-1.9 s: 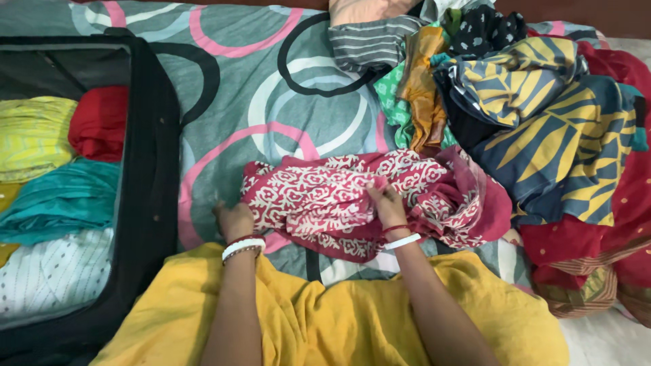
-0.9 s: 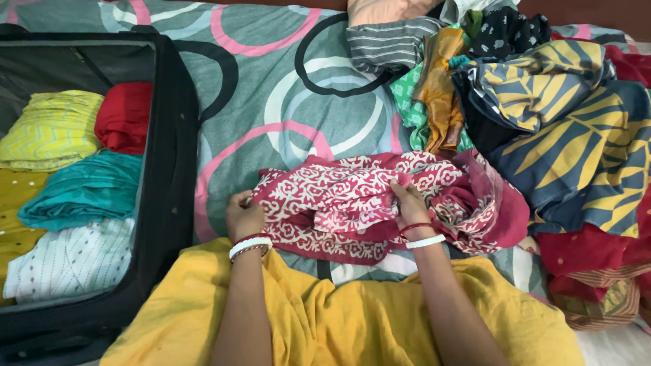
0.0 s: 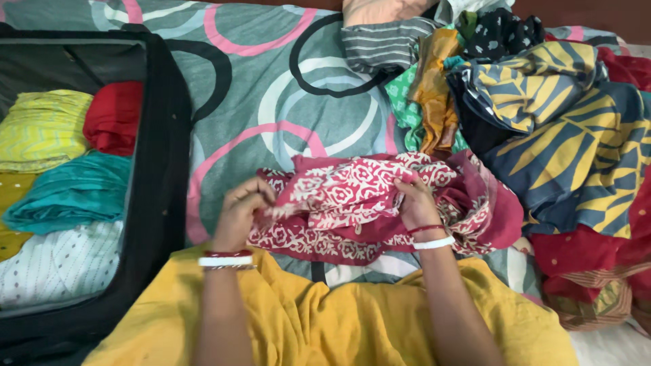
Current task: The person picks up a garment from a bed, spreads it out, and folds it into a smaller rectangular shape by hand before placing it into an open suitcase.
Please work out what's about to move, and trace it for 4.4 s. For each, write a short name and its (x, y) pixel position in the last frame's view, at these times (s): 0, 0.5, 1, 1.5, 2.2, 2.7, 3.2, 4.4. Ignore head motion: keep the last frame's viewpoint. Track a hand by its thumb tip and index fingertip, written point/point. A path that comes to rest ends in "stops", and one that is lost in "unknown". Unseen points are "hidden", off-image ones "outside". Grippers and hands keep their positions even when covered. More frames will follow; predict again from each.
left hand: (266, 201)/(271, 201) (300, 194)/(291, 186) (289, 215)/(281, 211) (319, 198)/(301, 176) (302, 162)/(287, 157) (337, 200)/(325, 174) (316, 210)/(291, 185) (314, 211)/(289, 187)
right hand: (395, 185)/(397, 175) (389, 196)/(388, 189) (389, 207)/(392, 196) (392, 210)/(391, 191) (390, 201)/(391, 189) (384, 203)/(391, 190) (378, 205)/(389, 179) (335, 219)/(339, 196)

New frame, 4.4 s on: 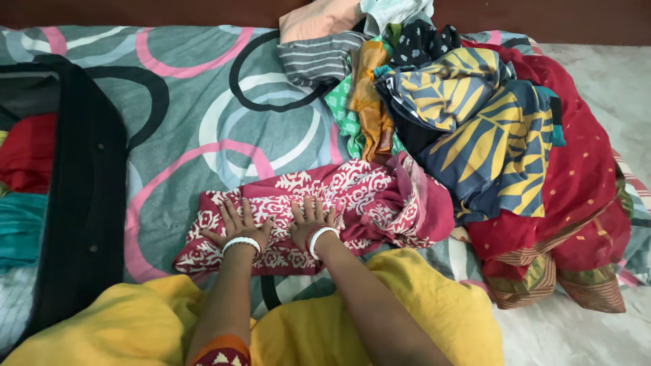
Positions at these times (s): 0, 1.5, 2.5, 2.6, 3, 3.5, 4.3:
pink and white patterned garment: (331, 209) (341, 207) (322, 206) (322, 209) (317, 209) (319, 208) (321, 205)
left hand: (270, 219)/(242, 198) (270, 214)/(244, 193) (193, 203)/(180, 206) (185, 205)/(169, 206) (269, 228)/(256, 197) (276, 232)/(260, 203) (277, 228)/(262, 199)
right hand: (291, 225)/(294, 202) (488, 160)/(497, 152) (285, 219)/(278, 195) (282, 220)/(275, 196) (346, 194)/(341, 179) (374, 201)/(375, 199) (355, 201)/(359, 196)

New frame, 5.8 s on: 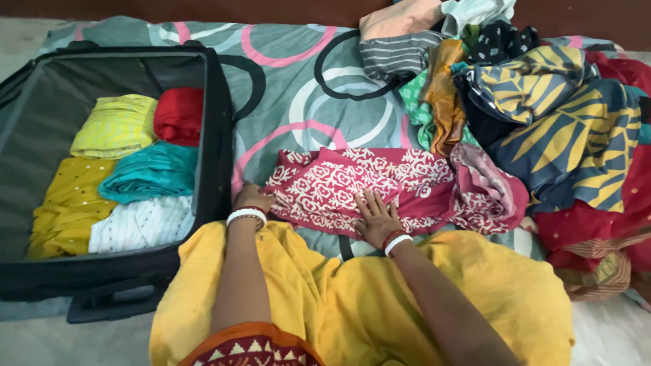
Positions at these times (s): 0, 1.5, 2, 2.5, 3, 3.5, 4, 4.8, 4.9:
left hand: (275, 199)/(259, 192) (269, 200)/(267, 196) (273, 198)/(271, 184) (271, 175)/(271, 172) (278, 203)/(285, 199) (301, 194)/(289, 172) (335, 207)/(326, 166) (359, 224)/(343, 154) (366, 221)/(346, 147)
right hand: (353, 223)/(357, 194) (279, 208)/(277, 202) (281, 201)/(282, 200) (292, 200)/(289, 194) (348, 190)/(347, 178) (375, 196)/(385, 179) (384, 223)/(373, 215) (378, 179)/(377, 176) (374, 164)/(372, 164)

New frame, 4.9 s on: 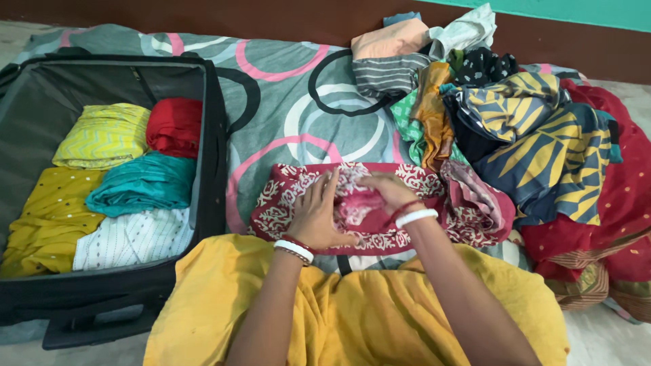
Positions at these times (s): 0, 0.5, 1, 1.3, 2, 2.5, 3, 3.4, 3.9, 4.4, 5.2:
pink and white patterned garment: (384, 207) (383, 204) (349, 204) (336, 205) (346, 205) (370, 211) (374, 215) (373, 217) (370, 218) (371, 214) (365, 218)
left hand: (355, 238)/(333, 165) (322, 195)/(315, 156) (220, 180)/(228, 183) (206, 187)/(212, 177) (285, 189)/(248, 194) (256, 213)/(246, 211) (261, 210)/(246, 203) (262, 209)/(257, 210) (261, 215)/(253, 222) (290, 205)/(269, 183) (314, 236)/(301, 209)
right hand: (360, 180)/(357, 180) (322, 165)/(321, 171) (285, 108)/(282, 112) (250, 98)/(245, 101) (239, 105)/(235, 108) (383, 173)/(384, 173) (400, 194)/(399, 201) (388, 207)/(389, 199) (384, 209)/(385, 200) (380, 207)/(392, 187) (362, 225)/(361, 203)

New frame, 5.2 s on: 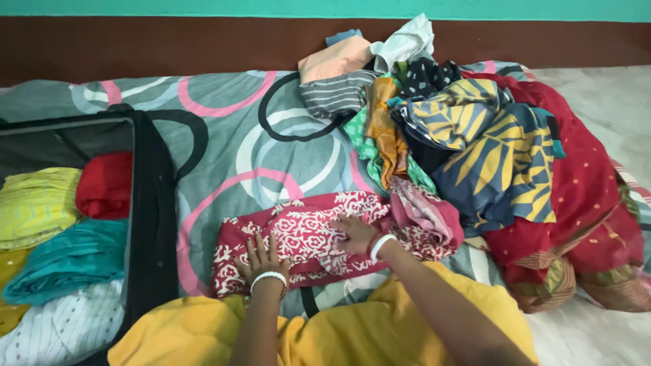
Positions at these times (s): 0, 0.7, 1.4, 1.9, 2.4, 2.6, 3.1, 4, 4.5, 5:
pink and white patterned garment: (338, 236) (336, 227) (324, 231) (341, 226) (332, 228) (334, 227) (362, 222) (361, 221) (373, 221) (380, 219)
left hand: (287, 262)/(270, 236) (349, 257)/(327, 226) (345, 255)/(323, 224) (345, 253)/(325, 221) (345, 254)/(325, 223) (345, 254)/(325, 222) (344, 254)/(323, 223) (348, 251)/(326, 219) (277, 229)/(260, 208) (234, 250)/(220, 254)
right hand: (335, 244)/(332, 220) (469, 165)/(468, 161) (367, 222)/(376, 196) (469, 183)/(489, 176) (418, 188)/(444, 169) (438, 185)/(441, 182) (546, 170)/(557, 167) (490, 183)/(488, 180) (389, 213)/(395, 206) (348, 209)/(349, 197)

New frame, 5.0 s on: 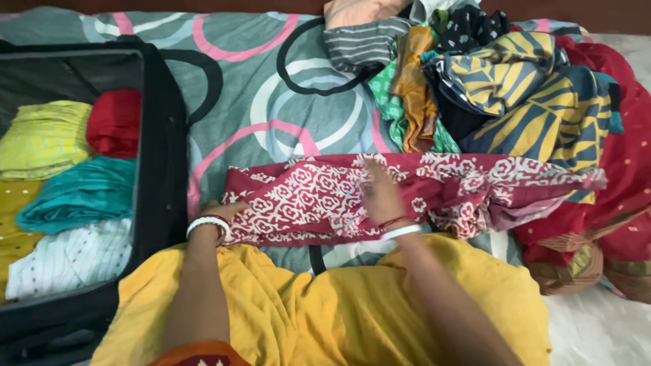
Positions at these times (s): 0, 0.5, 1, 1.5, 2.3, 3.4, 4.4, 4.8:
pink and white patterned garment: (399, 194) (384, 200) (399, 198) (410, 197) (409, 201) (386, 203) (372, 206) (372, 200)
left hand: (246, 206)/(232, 209) (229, 197)/(214, 197) (269, 184)/(239, 175) (326, 204)/(312, 190) (307, 199)/(287, 200) (323, 207)/(308, 187) (319, 215)/(293, 190) (321, 212)/(296, 188)
right hand: (366, 180)/(369, 167) (296, 201)/(303, 175) (296, 197)/(294, 188) (337, 188)/(337, 188) (323, 199)/(332, 173) (335, 216)/(327, 196) (408, 213)/(415, 185) (390, 206)/(388, 186)

